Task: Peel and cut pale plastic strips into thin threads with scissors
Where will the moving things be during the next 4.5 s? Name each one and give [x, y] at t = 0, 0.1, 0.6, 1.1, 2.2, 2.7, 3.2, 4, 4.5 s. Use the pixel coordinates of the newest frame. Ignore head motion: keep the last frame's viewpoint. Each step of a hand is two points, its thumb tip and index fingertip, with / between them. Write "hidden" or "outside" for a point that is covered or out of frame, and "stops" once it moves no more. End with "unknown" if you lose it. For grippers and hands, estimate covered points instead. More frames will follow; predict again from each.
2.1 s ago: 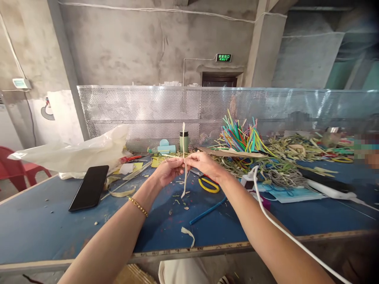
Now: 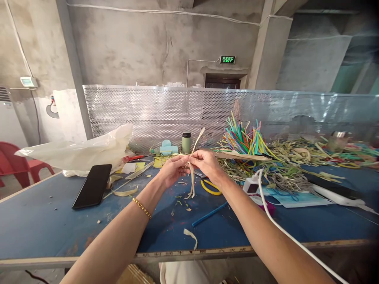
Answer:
left hand: [190, 158]/[190, 160] [191, 158]/[188, 162] [190, 160]/[186, 162] [189, 159]/[185, 160] [194, 165]/[191, 166] stops
right hand: [185, 158]/[189, 161] [186, 158]/[189, 161] [187, 157]/[190, 160] [187, 157]/[189, 162] [192, 160]/[196, 164] [198, 152]/[202, 158] [192, 157]/[196, 163] [193, 159]/[192, 162] [202, 151]/[202, 151]

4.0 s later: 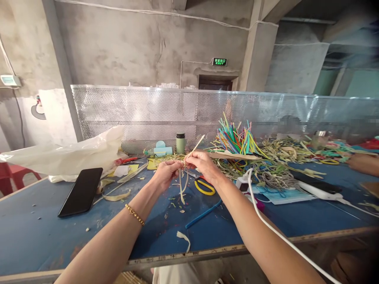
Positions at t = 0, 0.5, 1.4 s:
right hand: [186, 160]/[185, 163] [195, 151]/[194, 152] [183, 156]/[183, 156]

